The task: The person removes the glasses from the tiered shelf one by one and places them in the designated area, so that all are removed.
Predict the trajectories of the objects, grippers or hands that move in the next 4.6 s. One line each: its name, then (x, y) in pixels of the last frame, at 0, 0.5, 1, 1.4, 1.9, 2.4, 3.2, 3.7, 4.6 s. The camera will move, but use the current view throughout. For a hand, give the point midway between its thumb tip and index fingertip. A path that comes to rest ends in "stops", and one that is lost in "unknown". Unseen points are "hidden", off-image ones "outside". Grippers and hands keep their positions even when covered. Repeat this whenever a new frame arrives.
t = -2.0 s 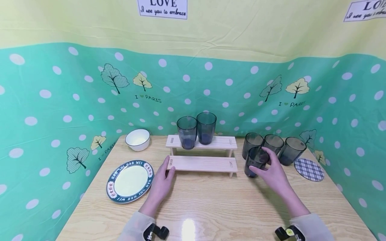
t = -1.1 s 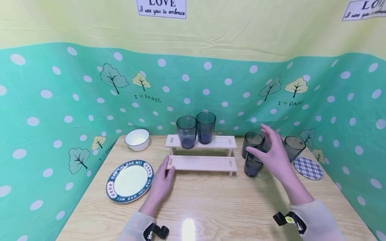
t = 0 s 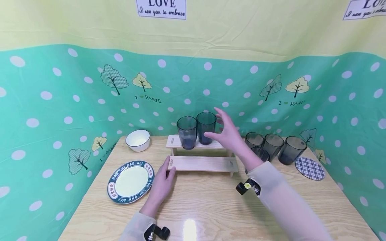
dark smoky drinking glass: (206, 128) (206, 128) (206, 128) (207, 128) (211, 128) (220, 128) (245, 135) (266, 137) (294, 148)
right hand: (208, 120) (205, 120) (204, 120) (206, 120) (210, 120) (220, 120) (246, 126) (268, 128) (298, 138)

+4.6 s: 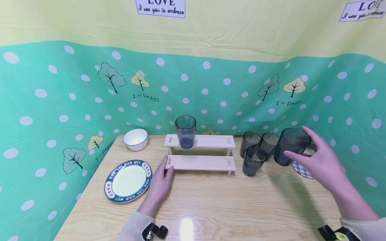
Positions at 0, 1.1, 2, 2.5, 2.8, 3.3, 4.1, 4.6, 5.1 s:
dark smoky drinking glass: (291, 147) (282, 159) (275, 160) stops
right hand: (295, 138) (285, 153) (277, 155) (277, 154) (282, 147) (265, 130) (207, 123) (193, 122) (187, 122)

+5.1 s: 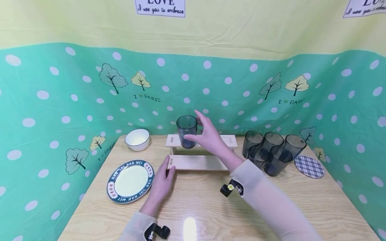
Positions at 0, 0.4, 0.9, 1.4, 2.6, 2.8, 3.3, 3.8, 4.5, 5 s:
dark smoky drinking glass: (188, 132) (187, 132) (187, 132) (187, 132) (214, 136) (224, 137) (253, 136) (278, 137) (310, 148) (310, 158)
right hand: (188, 122) (186, 123) (185, 123) (185, 124) (213, 129) (223, 130) (253, 127) (281, 129) (316, 139) (318, 148)

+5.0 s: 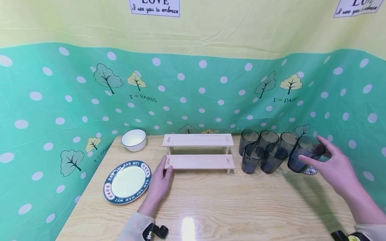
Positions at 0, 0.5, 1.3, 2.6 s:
dark smoky drinking glass: (305, 155) (300, 161) (295, 162) hidden
right hand: (312, 144) (305, 151) (300, 153) unknown

